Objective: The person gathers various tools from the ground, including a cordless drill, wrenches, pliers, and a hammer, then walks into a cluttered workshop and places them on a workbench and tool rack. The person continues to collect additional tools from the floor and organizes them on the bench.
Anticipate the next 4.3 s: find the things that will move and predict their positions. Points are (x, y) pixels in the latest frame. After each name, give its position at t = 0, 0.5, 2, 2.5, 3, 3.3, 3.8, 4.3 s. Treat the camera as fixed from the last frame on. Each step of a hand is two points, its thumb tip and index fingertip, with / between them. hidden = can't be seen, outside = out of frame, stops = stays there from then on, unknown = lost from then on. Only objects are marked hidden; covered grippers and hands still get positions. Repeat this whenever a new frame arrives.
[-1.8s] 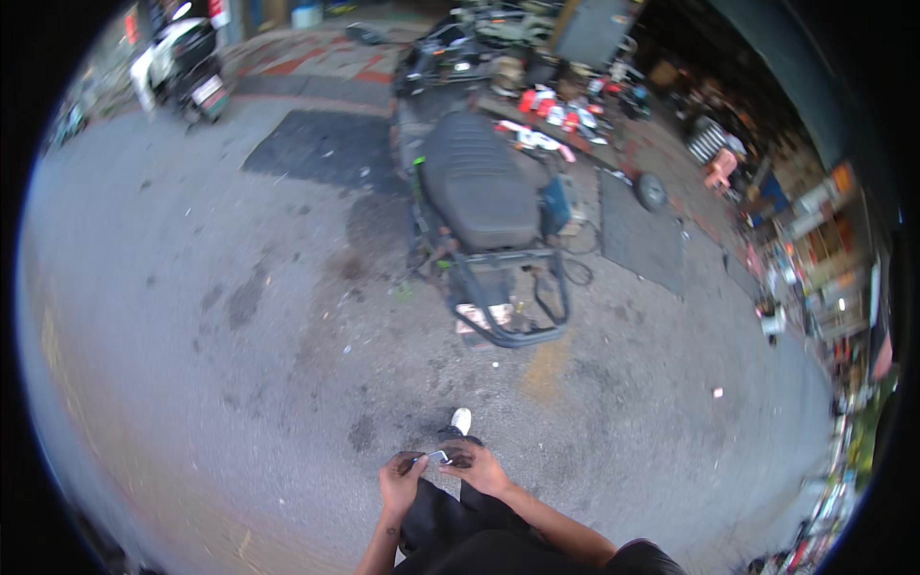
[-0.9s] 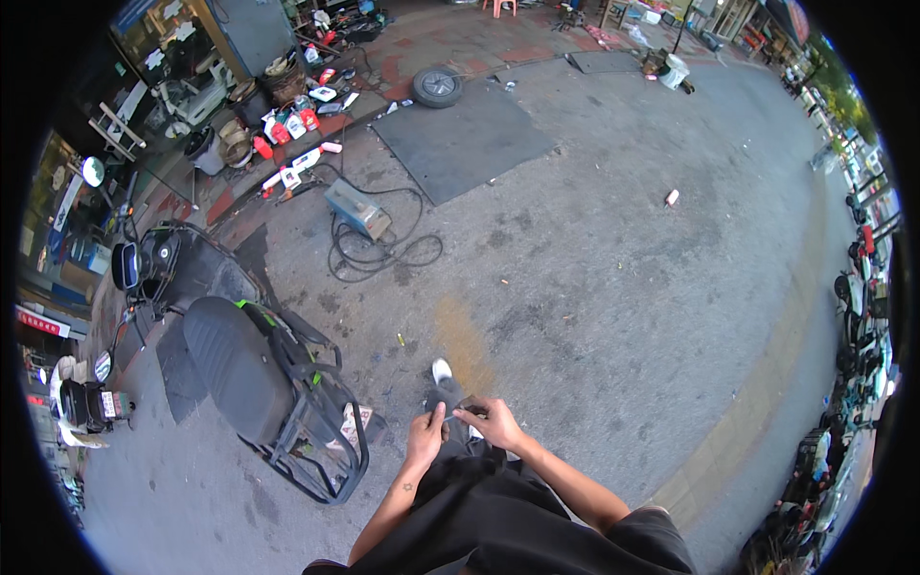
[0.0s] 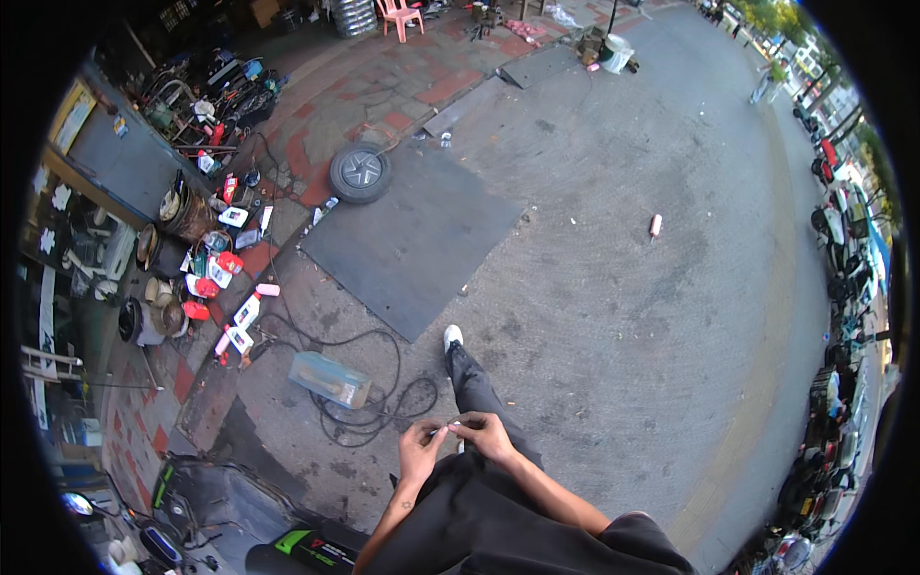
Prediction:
small bent metal piece: (447, 427) (397, 220) (396, 9) outside outside (293, 8) (254, 26) hidden
left hand: (444, 430)/(439, 422) (391, 220)/(389, 220) (393, 7)/(394, 10) outside outside outside (252, 26)/(257, 27) (184, 69)/(187, 70)
right hand: (451, 425)/(451, 425) (406, 218)/(403, 223) (399, 8)/(396, 12) outside outside outside (261, 17)/(261, 20) (312, 13)/(314, 15)

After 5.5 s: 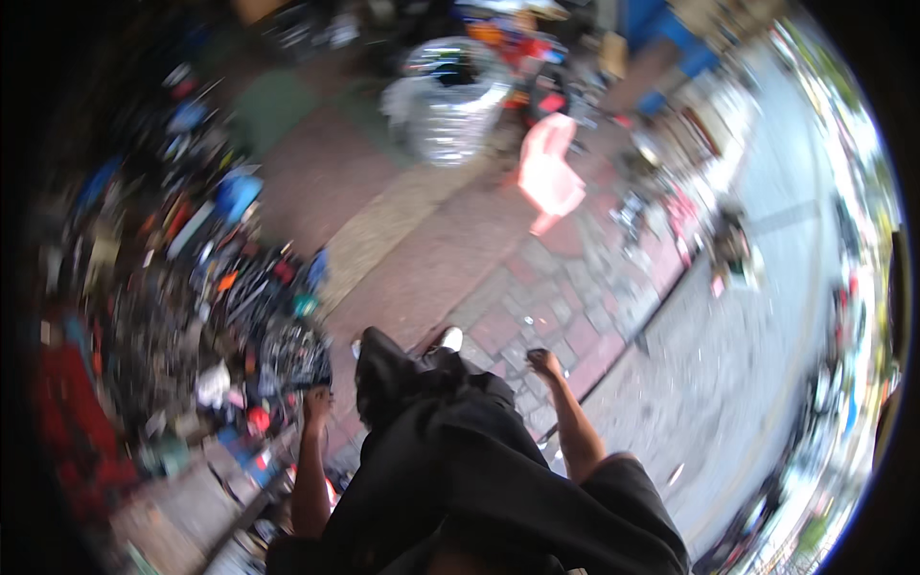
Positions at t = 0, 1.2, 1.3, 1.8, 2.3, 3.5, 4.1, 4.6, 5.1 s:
left hand: (326, 389)/(329, 391) (612, 180)/(609, 182) (615, 178)/(612, 180) (626, 181)/(623, 183) (622, 211)/(617, 206) (624, 217)/(621, 213) (626, 219)/(625, 219) (621, 209)/(620, 209) (621, 213)/(620, 212)
right hand: (525, 355)/(524, 355) (675, 293)/(669, 293) (680, 289)/(674, 287) (668, 260)/(663, 262) (630, 242)/(633, 246) (626, 238)/(626, 244) (628, 225)/(626, 228) stops

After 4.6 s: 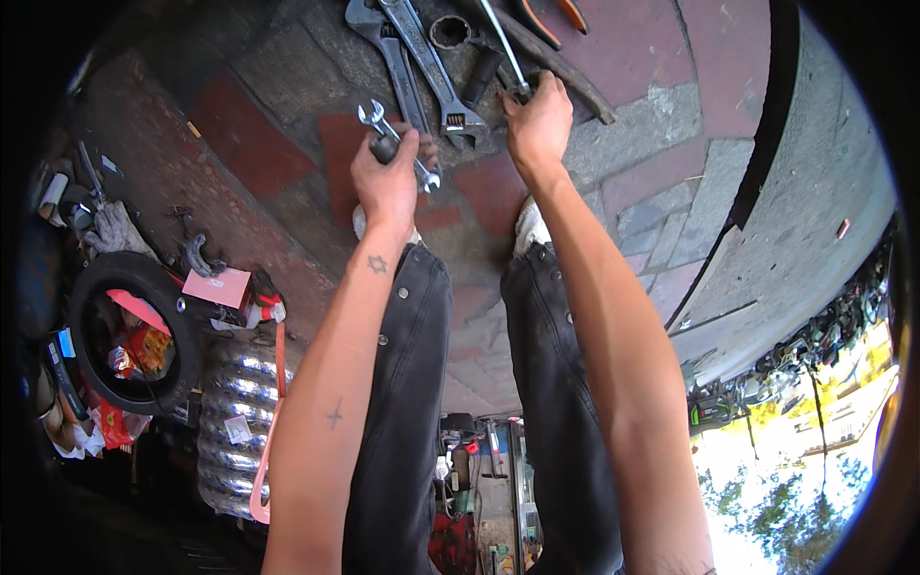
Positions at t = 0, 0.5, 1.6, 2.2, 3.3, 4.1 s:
large adjustable wrench: (397, 69) (397, 69) (397, 69) (404, 83) (436, 219) (586, 410)
silver adjustable wrench: (434, 75) (434, 75) (434, 75) (425, 57) (488, 166) (681, 391)
long screwdriver: (513, 65) (523, 64) (496, 86) (444, 46) (491, 103) (720, 339)
small silver open-end wrench: (398, 145) (415, 150) (388, 152) (382, 101) (404, 261) (514, 456)
small dark open-end wrench: (503, 83) (525, 96) hidden hidden hidden hidden
thick dark socket: (384, 149) (403, 154) (374, 150) (384, 114) (392, 285) (487, 482)
left hand: (415, 133)/(412, 129) (432, 141)/(428, 138) (414, 130)/(406, 144) (426, 107)/(402, 112) (454, 281)/(438, 281) (544, 462)/(534, 425)
right hand: (503, 94)/(527, 92) (519, 110)/(540, 101) (469, 123)/(500, 122) (430, 88)/(455, 80) (433, 203)/(437, 205) (584, 382)/(566, 355)

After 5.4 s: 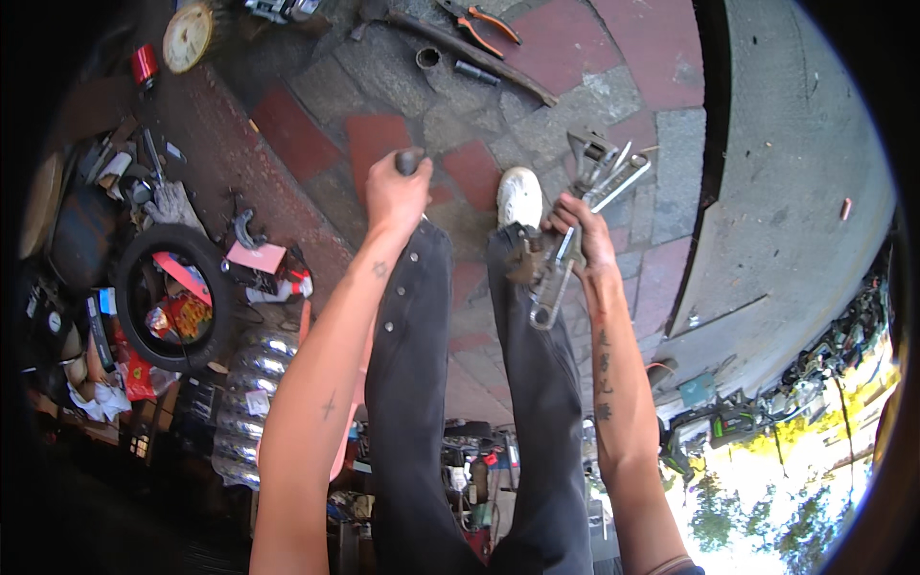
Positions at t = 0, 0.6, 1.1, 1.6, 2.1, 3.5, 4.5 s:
large adjustable wrench: (566, 233) (576, 162) (581, 162) (581, 167) (582, 182) (817, 428) outside
silver adjustable wrench: (586, 213) (595, 155) (600, 157) (599, 162) (599, 172) (793, 460) outside
long screwdriver: (608, 175) (609, 137) (612, 135) (604, 142) (610, 153) (804, 409) hidden
thick dark socket: (407, 162) (471, 151) (520, 146) (535, 190) (435, 87) hidden outside
orange-handled pliers: (479, 24) (477, 24) (567, 148) (570, 185) (567, 187) (782, 505) outside
wooden-handled hammer: (463, 49) (463, 49) (463, 49) (463, 49) (463, 49) (363, 438) outside
left hand: (424, 160)/(418, 159) (483, 25)/(450, 24) (549, 149)/(549, 125) (564, 191)/(566, 157) (441, 108)/(449, 98) (411, 451)/(422, 453) outside
right hand: (562, 195)/(564, 204) (566, 150)/(566, 152) (590, 148)/(566, 140) (576, 189)/(555, 156) (578, 182)/(565, 158) (756, 504)/(755, 446) outside

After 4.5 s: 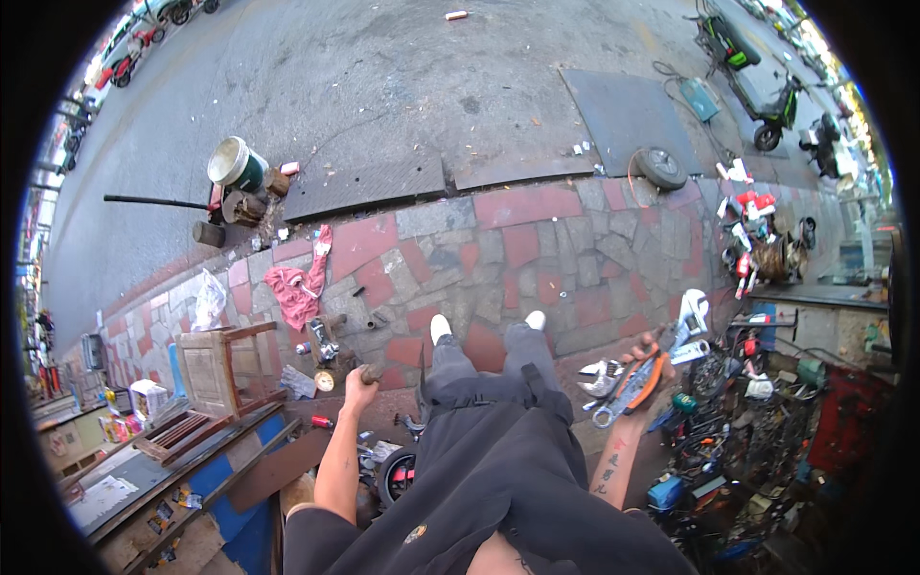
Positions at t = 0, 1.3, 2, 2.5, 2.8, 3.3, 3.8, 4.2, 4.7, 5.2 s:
large adjustable wrench: (650, 362) (716, 509) (708, 514) (732, 492) (753, 471) (801, 444) (803, 416) hidden hidden hidden
silver adjustable wrench: (647, 365) (715, 508) (707, 516) (733, 491) (753, 473) (801, 447) (803, 417) hidden hidden hidden
orange-handled pliers: (643, 381) (715, 508) (708, 512) (734, 488) (755, 467) (799, 442) (796, 423) hidden hidden hidden
wooden-handled hammer: (374, 374) (712, 340) (769, 425) (800, 412) (805, 409) (805, 409) (805, 409) (805, 409) hidden hidden
left hand: (372, 384)/(374, 373) (713, 347)/(713, 351) (771, 433)/(772, 432) (808, 417)/(805, 417) (805, 397)/(813, 385) (806, 389)/(803, 384) (805, 390)/(804, 385) (806, 390)/(804, 384) (737, 388)/(734, 385) (654, 437)/(646, 438)
right hand: (669, 360)/(661, 329) (722, 516)/(719, 511) (710, 518)/(708, 514) (734, 496)/(727, 491) (755, 474)/(750, 470) (804, 439)/(799, 441) (803, 416)/(802, 420) (791, 440)/(789, 440) (680, 501)/(674, 505) (771, 422)/(768, 419)

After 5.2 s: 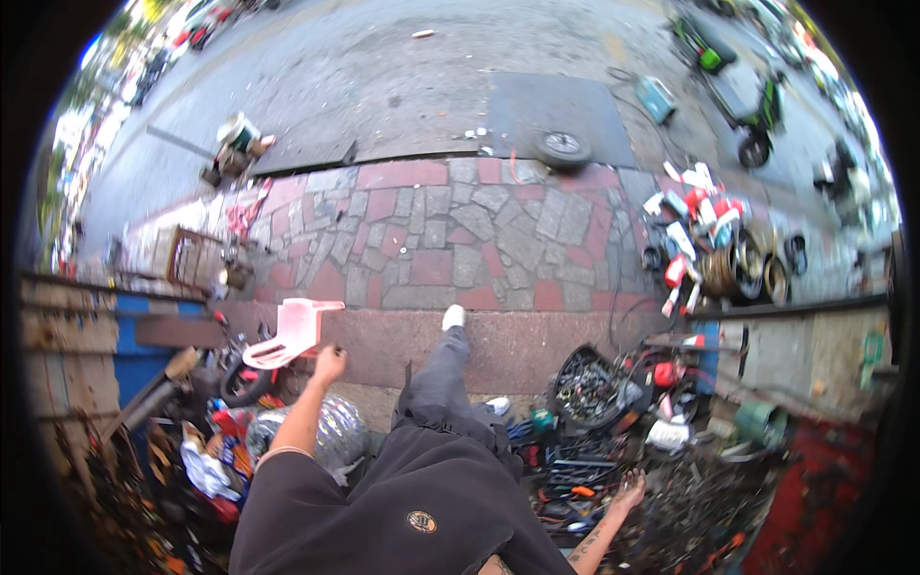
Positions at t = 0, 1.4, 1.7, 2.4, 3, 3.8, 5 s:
thick dark socket: hidden hidden hidden (351, 232) (357, 231) (300, 188) hidden
slim deep socket: hidden hidden hidden (295, 177) (295, 176) (269, 257) (251, 256)
left hand: (345, 353)/(341, 354) (273, 260)/(277, 266) (235, 234)/(235, 238) (293, 177)/(292, 176) (295, 174)/(294, 172) (271, 252)/(267, 258) (249, 252)/(252, 252)
right hand: (643, 476)/(641, 470) (331, 120)/(336, 124) (327, 152)/(332, 154) (353, 225)/(363, 226) (357, 227)/(362, 230) (297, 193)/(299, 192) (239, 248)/(238, 252)

